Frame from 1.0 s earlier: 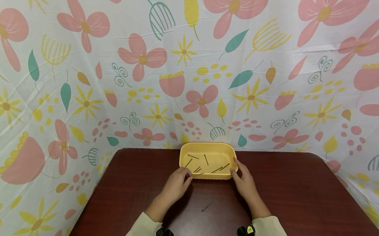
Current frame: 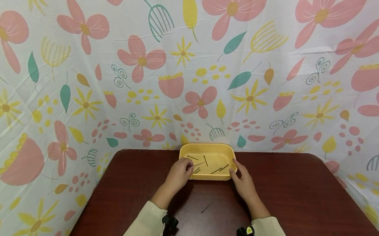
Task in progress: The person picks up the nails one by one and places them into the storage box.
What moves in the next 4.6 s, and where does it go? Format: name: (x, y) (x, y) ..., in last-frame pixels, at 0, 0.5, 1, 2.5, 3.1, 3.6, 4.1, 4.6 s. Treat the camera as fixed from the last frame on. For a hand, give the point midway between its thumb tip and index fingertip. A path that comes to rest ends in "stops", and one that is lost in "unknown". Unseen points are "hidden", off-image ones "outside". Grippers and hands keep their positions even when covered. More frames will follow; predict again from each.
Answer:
left hand: (200, 167) (201, 165) (204, 159) (207, 185) (211, 205) (209, 210) (206, 209) (206, 208)

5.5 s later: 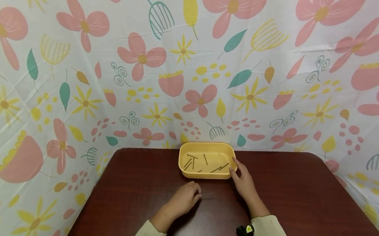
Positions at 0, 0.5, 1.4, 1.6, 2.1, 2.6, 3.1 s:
thin metal nail: (207, 194) (205, 184) (206, 161) (206, 159) (207, 160) (212, 170) (212, 170)
left hand: (206, 196) (204, 187) (206, 165) (207, 163) (209, 159) (208, 155) (206, 157)

